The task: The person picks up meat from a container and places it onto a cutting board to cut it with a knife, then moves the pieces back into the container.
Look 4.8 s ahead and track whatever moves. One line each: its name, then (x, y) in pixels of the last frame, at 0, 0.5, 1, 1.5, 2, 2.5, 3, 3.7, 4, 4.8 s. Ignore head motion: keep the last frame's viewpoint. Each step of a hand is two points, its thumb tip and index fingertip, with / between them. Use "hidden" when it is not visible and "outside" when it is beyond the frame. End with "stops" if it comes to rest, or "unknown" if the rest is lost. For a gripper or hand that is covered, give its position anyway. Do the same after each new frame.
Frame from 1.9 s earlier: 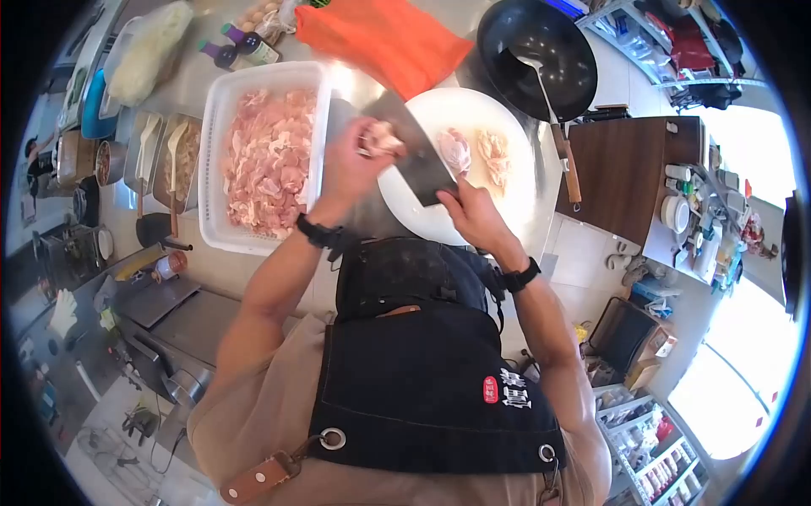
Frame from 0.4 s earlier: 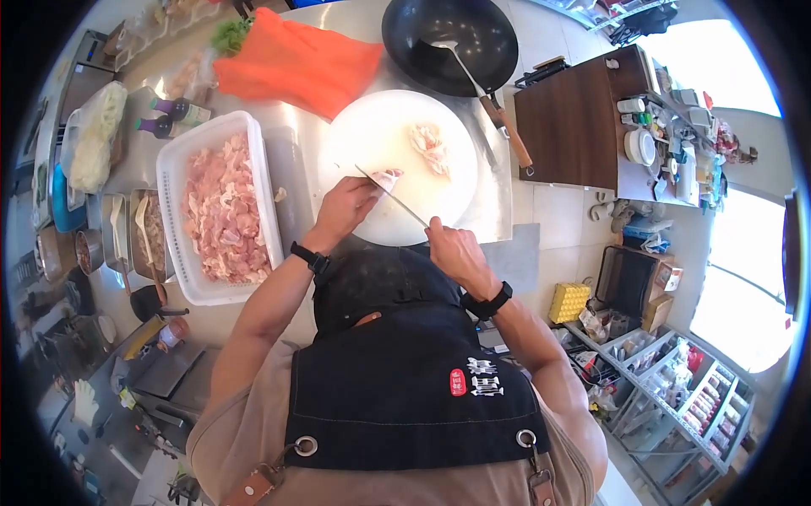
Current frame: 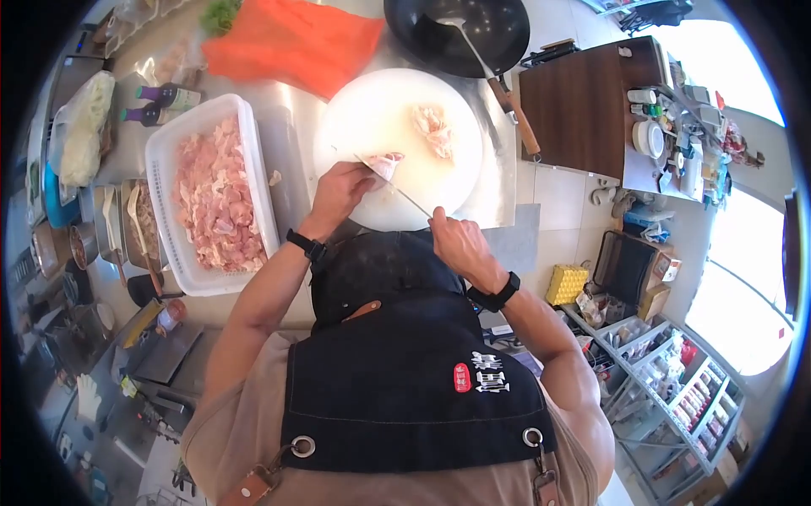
steel cleaver: (397, 188) (346, 138) (383, 163) (374, 163) (371, 171) (336, 135) (365, 155) (337, 133) (370, 171) (362, 162)
left hand: (369, 183)/(373, 170) (376, 179)/(379, 168) (373, 185)/(359, 181) (351, 171)/(343, 166) (356, 174)/(352, 165) (350, 171)/(349, 165) (348, 172)/(346, 165) (352, 175)/(353, 169) (354, 174)/(352, 170) (352, 185)/(347, 171)
right hand: (435, 226)/(443, 227) (385, 173)/(395, 167) (421, 198)/(433, 198) (413, 201)/(426, 204) (406, 207)/(419, 208) (368, 175)/(381, 174) (396, 188)/(407, 187) (368, 171)/(381, 168) (400, 204)/(412, 201) (399, 196)/(410, 196)

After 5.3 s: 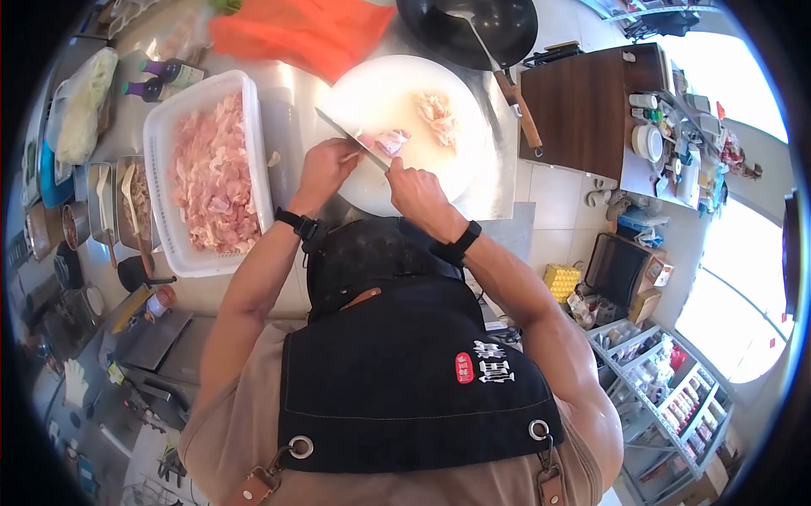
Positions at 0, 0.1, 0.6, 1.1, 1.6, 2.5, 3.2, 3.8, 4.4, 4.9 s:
steel cleaver: (354, 139) (343, 130) (367, 127) (436, 148) (447, 145) (426, 146) (409, 140) (389, 94) (441, 133) (422, 142)
piece of raw meat: (385, 143) (386, 140) (399, 139) (396, 145) (402, 154) (400, 134) (393, 135) (398, 142) (362, 145) (393, 130)
left hand: (361, 157)/(359, 148) (359, 156)/(360, 147) (355, 173)/(354, 166) (393, 152)/(401, 136) (399, 138)/(404, 145) (394, 135)/(385, 133) (392, 136)/(391, 131) (393, 152)/(389, 147) (360, 162)/(349, 137) (406, 142)/(394, 121)
right hand: (392, 179)/(400, 174) (383, 169)/(390, 162) (397, 160)/(407, 158) (453, 191)/(462, 195) (462, 195)/(472, 198) (446, 196)/(455, 200) (428, 185)/(439, 190) (408, 139)/(419, 143) (461, 170)/(468, 174) (444, 176)/(449, 178)

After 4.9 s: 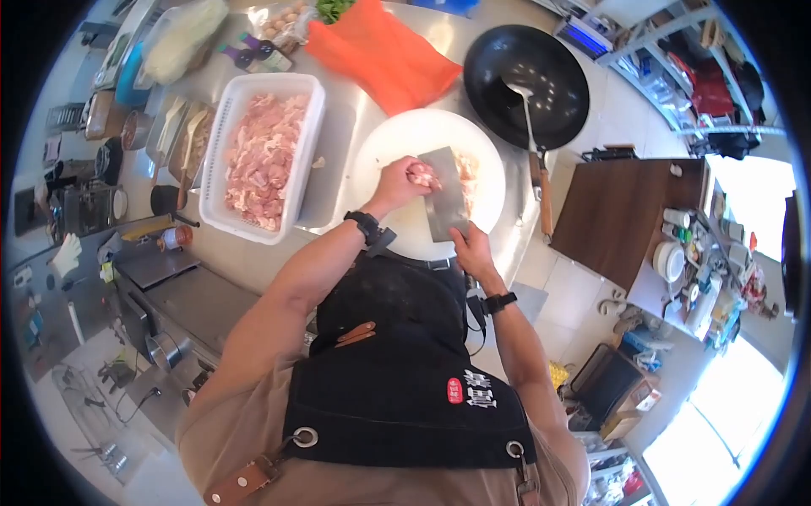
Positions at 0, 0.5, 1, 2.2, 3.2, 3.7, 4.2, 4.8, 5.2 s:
steel cleaver: (444, 195) (353, 142) (334, 113) (390, 183) (426, 206) (440, 209) (444, 215) stops
piece of raw meat: (422, 176) (321, 133) hidden hidden hidden hidden hidden hidden hidden
piece of raw meat with white skin: hidden hidden hidden (238, 126) (236, 140) (326, 146) (366, 154) (405, 199) (407, 202)
left hand: (429, 190)/(426, 168) (322, 137)/(321, 120) (260, 115)/(262, 100) (225, 131)/(230, 112) (221, 144)/(233, 132) (313, 165)/(325, 118) (371, 169)/(373, 148) (370, 212)/(391, 215) (399, 207)/(418, 199)
right hand: (451, 231)/(456, 235) (370, 184)/(383, 187) (336, 151)/(350, 151) (397, 232)/(412, 237) (431, 254)/(445, 259) (441, 259)/(454, 265) (441, 265)/(453, 269) (449, 268)/(457, 272) (452, 266)/(459, 269)

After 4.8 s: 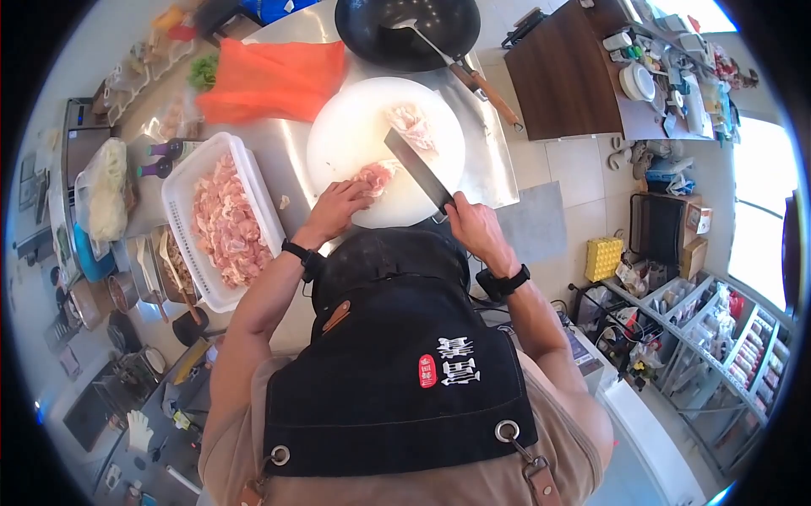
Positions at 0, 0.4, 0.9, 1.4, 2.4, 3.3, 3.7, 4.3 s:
steel cleaver: (418, 170) (417, 170) (408, 176) (368, 145) (420, 143) (415, 153) (428, 148) (383, 171)
piece of raw meat with white skin: (373, 178) (375, 179) (383, 177) (382, 184) (373, 176) (377, 152) (378, 148) (377, 171)
left hand: (351, 210)/(370, 199) (371, 187)/(382, 170) (384, 180)/(389, 170) (382, 185)/(389, 175) (372, 173)/(360, 173) (378, 160)/(368, 138) (381, 149)/(378, 128) (362, 174)/(359, 165)
right hand: (449, 208)/(459, 207) (451, 206)/(460, 204) (453, 215)/(455, 208) (413, 185)/(415, 179) (449, 180)/(458, 182) (446, 192)/(456, 193) (455, 189)/(463, 190) (420, 203)/(428, 201)

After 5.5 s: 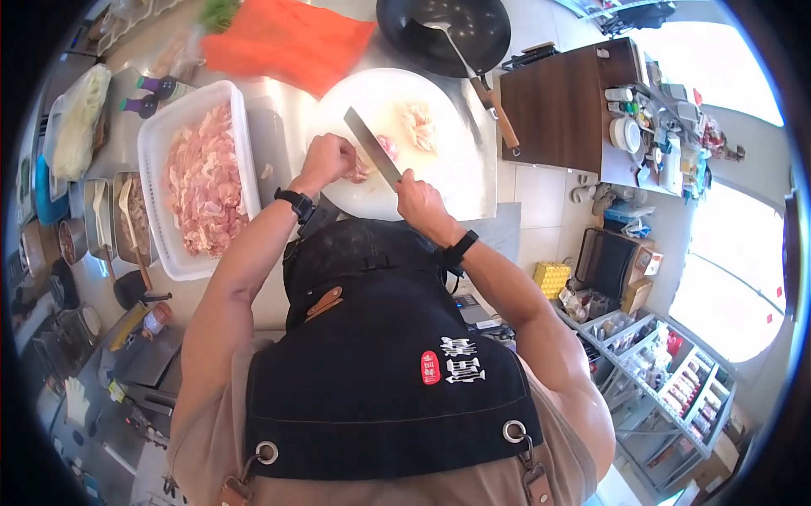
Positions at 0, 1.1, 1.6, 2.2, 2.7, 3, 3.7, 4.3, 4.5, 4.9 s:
steel cleaver: (373, 148) (428, 148) (412, 141) (398, 154) (383, 149) (373, 138) (361, 120) (384, 142) (387, 146) (375, 145)
piece of raw meat with white skin: (375, 156) (377, 135) (377, 143) (366, 143) (360, 144) (360, 142) (362, 147) (365, 147) (362, 138) (373, 134)
small pink cut of meat: (359, 173) (343, 182) stops
left hand: (350, 161)/(351, 158) (376, 142)/(374, 134) (380, 151)/(381, 148) (356, 139)/(351, 130) (359, 139)/(358, 135) (356, 137)/(357, 133) (355, 147)/(354, 141) (360, 158)/(362, 147) (363, 147)/(356, 140) (353, 147)/(349, 136)
right hand: (399, 187)/(407, 184) (441, 193)/(451, 195) (434, 187)/(444, 185) (424, 196)/(434, 196) (407, 189)/(418, 189) (398, 180)/(407, 179) (391, 165)/(395, 159) (411, 182)/(421, 181) (414, 184)/(423, 183) (406, 184)/(415, 183)

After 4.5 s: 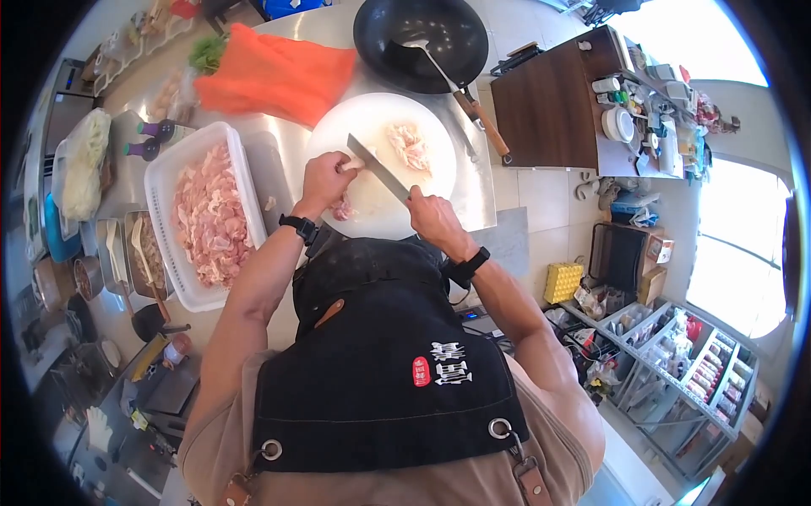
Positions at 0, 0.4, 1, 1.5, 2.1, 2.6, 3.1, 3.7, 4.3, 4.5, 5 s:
steel cleaver: (379, 170) (367, 170) (355, 161) (349, 145) (409, 170) (391, 172) (372, 151) (411, 151) (365, 154) (272, 165) (371, 163)
piece of raw meat with white skin: (355, 164) (364, 159) (363, 158) (372, 158) (382, 157) (375, 166) (378, 163) (373, 167) (338, 156) (239, 170) hidden
left hand: (356, 173)/(350, 167) (347, 174)/(343, 163) (345, 173)/(345, 168) (352, 183)/(349, 179) (375, 164)/(372, 158) (375, 177)/(375, 170) (376, 173)/(376, 167) (348, 178)/(347, 156) (349, 164)/(332, 146) (249, 174)/(239, 163) (283, 205)/(283, 182)
right hand: (408, 203)/(418, 202) (400, 204)/(409, 203) (385, 196)/(394, 195) (375, 173)/(386, 171) (429, 208)/(438, 207) (417, 208)/(427, 208) (402, 187)/(410, 188) (426, 187)/(437, 189) (389, 191)/(401, 188) (321, 196)/(333, 187) (401, 195)/(411, 192)

